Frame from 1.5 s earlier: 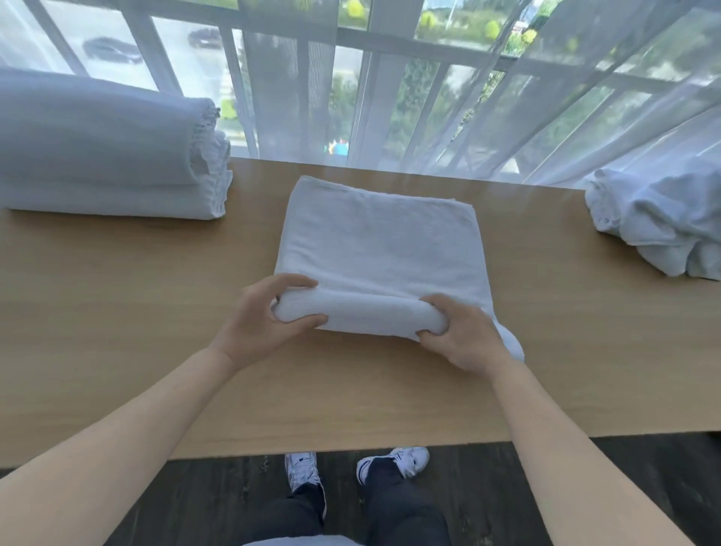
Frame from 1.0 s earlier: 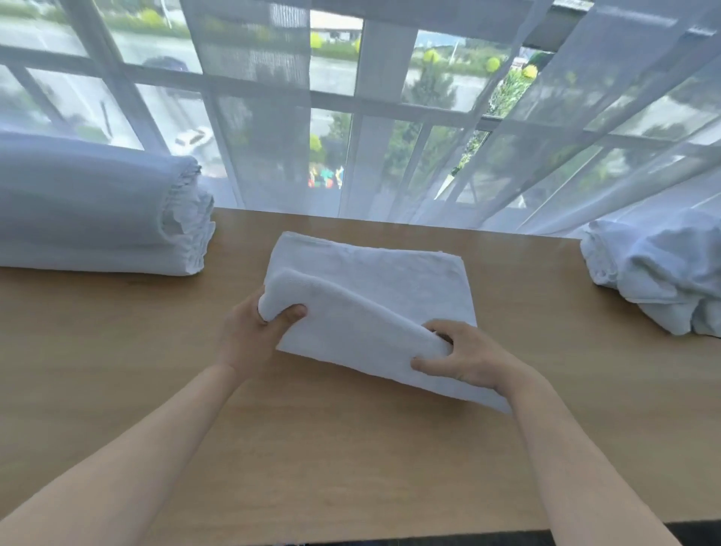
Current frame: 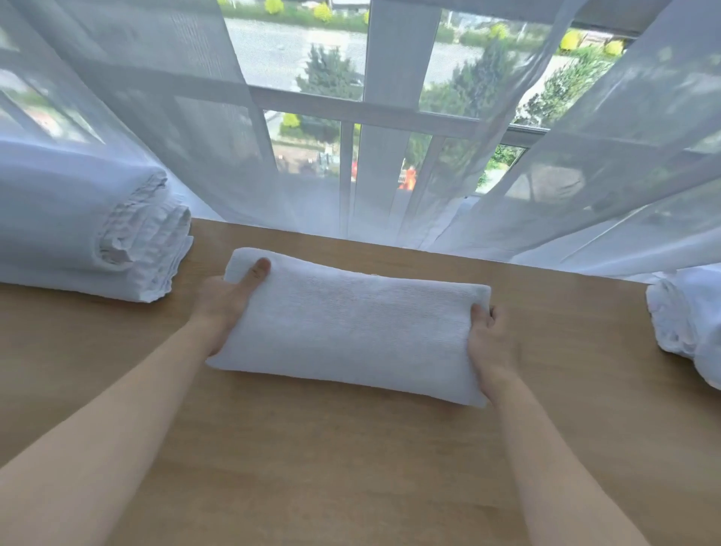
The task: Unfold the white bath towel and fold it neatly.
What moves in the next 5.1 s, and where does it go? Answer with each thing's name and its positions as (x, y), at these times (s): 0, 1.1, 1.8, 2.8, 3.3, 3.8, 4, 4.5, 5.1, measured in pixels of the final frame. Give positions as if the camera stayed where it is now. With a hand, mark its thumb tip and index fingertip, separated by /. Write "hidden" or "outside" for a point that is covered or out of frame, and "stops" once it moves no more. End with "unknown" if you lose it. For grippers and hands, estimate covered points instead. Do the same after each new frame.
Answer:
thick white bath towel: (356, 329) (356, 326) (362, 329) (355, 331) (310, 323) (145, 254) (93, 191) (111, 211) (128, 228)
left hand: (265, 256)/(253, 294) (355, 305)/(359, 269) (317, 282)/(307, 245) (281, 268)/(250, 302) (122, 228)/(148, 259) outside outside outside outside
right hand: (479, 305)/(474, 322) (361, 306)/(363, 274) (459, 301)/(488, 284) (438, 283)/(487, 303) (367, 266)/(432, 292) outside/(167, 177) outside/(98, 116) (77, 109)/(167, 159) (95, 118)/(186, 155)

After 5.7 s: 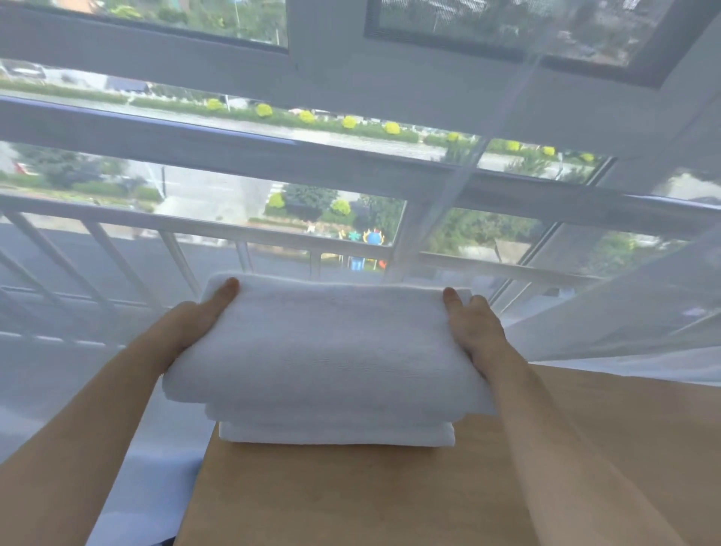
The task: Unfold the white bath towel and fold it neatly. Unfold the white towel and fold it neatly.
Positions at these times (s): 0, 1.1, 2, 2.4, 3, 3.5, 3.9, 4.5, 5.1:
thick white bath towel: (332, 347) (338, 360) (325, 315) stops
left hand: (234, 276)/(211, 325) (344, 315)/(331, 276) outside/(709, 527) outside outside outside outside outside outside
right hand: (449, 286)/(468, 298) (387, 321)/(399, 289) outside outside outside outside outside outside outside

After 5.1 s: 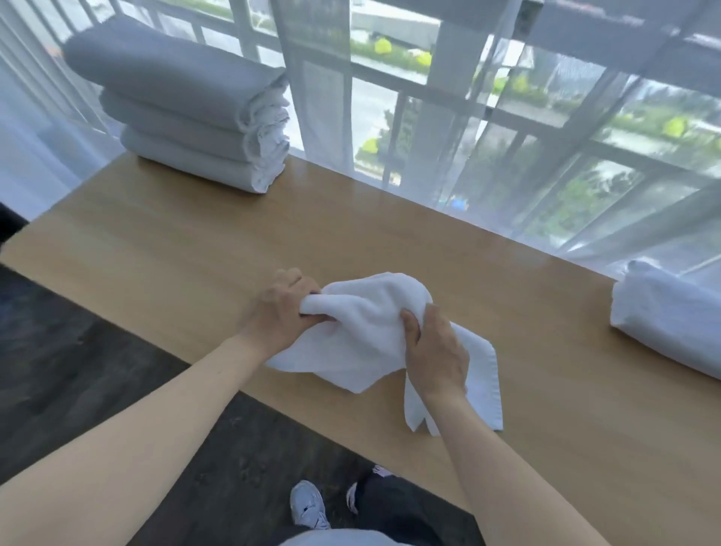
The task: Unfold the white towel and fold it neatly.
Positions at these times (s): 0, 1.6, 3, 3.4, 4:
small white towel: (377, 338) (333, 277) (310, 254) (307, 274) (288, 283)
left hand: (328, 311)/(313, 302) (302, 228)/(313, 262) (279, 185)/(280, 189) (249, 249)/(244, 239) (217, 230)/(210, 236)
right hand: (410, 311)/(420, 320) (314, 251)/(315, 267) (313, 274)/(309, 299) (315, 259)/(330, 248) (280, 241)/(286, 253)

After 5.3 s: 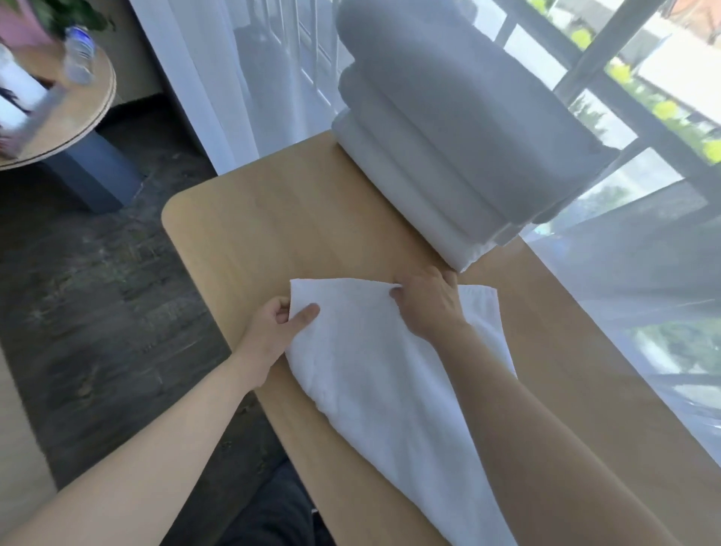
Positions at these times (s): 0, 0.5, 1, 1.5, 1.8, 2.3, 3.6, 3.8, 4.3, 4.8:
small white towel: (411, 394) (404, 384) (424, 387) (461, 440) (449, 440) (443, 446) (482, 478) (471, 482) (500, 543) outside
left hand: (320, 303)/(311, 307) (306, 280)/(298, 290) (256, 313)/(272, 317) (354, 445)/(329, 397) (361, 445)/(345, 405) (375, 443)/(352, 401) outside/(417, 491) (419, 524)/(407, 532) outside/(441, 535) outside
right hand: (396, 285)/(396, 283) (432, 301)/(464, 286) (461, 329)/(479, 310) (514, 482)/(518, 472) (539, 467)/(544, 484) (556, 461)/(560, 477) (590, 491)/(579, 463) (588, 521)/(574, 490) (630, 514)/(602, 503) outside/(571, 516)

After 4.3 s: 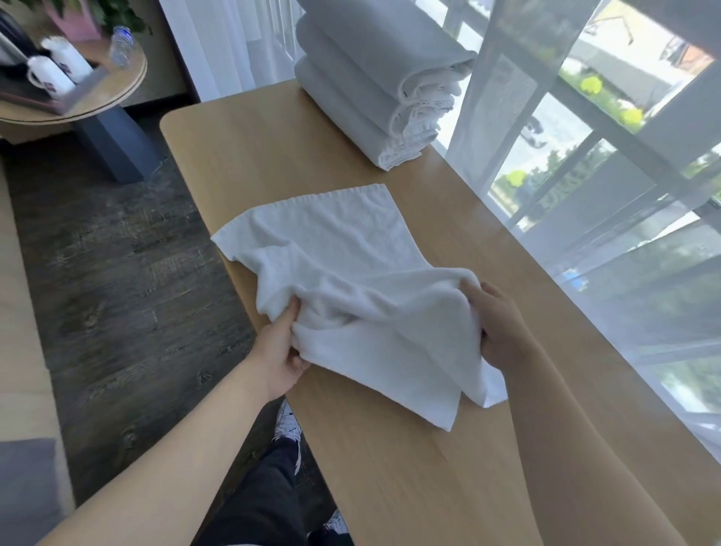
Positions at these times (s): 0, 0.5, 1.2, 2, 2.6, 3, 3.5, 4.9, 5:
small white towel: (363, 298) (358, 317) (367, 345) (374, 382) (413, 409) (417, 404) (412, 360) (428, 345) (428, 347)
left hand: (299, 289)/(324, 302) (352, 371)/(350, 359) (347, 397)/(364, 392) (387, 508)/(392, 500) outside (458, 509)/(419, 521) (466, 375)/(482, 344) (493, 366)/(514, 343) (490, 369)/(510, 349)
right hand: (458, 277)/(446, 282) (435, 345)/(435, 312) (475, 321)/(466, 327) (525, 406)/(529, 424) (484, 457)/(504, 416) (498, 474)/(538, 429) (474, 393)/(508, 381) (554, 400)/(590, 397) (508, 394)/(538, 384)

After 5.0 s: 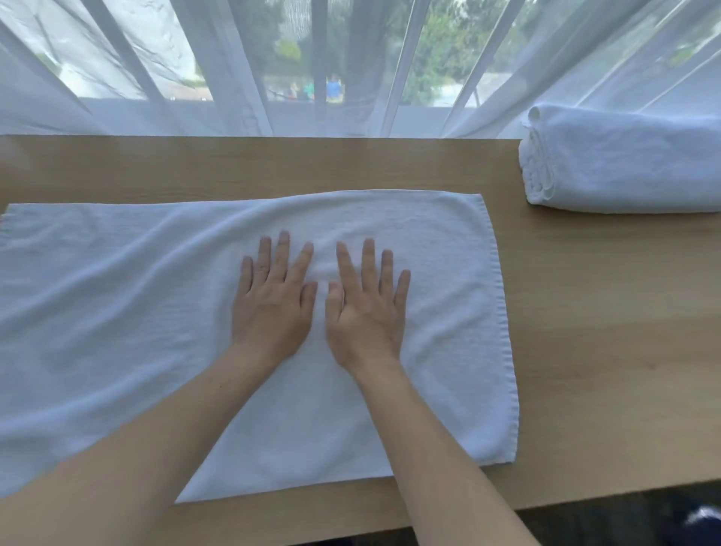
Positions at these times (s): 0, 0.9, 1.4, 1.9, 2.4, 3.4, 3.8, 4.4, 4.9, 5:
small white towel: (242, 338) (252, 348) (254, 360) (260, 350) (248, 351) (243, 338) (241, 341) (223, 346) (242, 331) (245, 332)
left hand: (308, 280)/(303, 242) (352, 375)/(344, 322) (348, 375)/(343, 326) (263, 415)/(266, 369) (115, 404)/(108, 350) (194, 323)/(208, 277) (139, 364)/(132, 314) (165, 378)/(165, 328) (227, 354)/(221, 307) (227, 356)/(220, 308)
right hand: (338, 283)/(347, 244) (430, 356)/(457, 319) (437, 388)/(463, 345) (293, 390)/(310, 339) (193, 405)/(203, 350) (197, 400)/(209, 347) (195, 400)/(208, 346) (210, 389)/(211, 342) (289, 259)/(301, 223) (253, 282)/(243, 246)

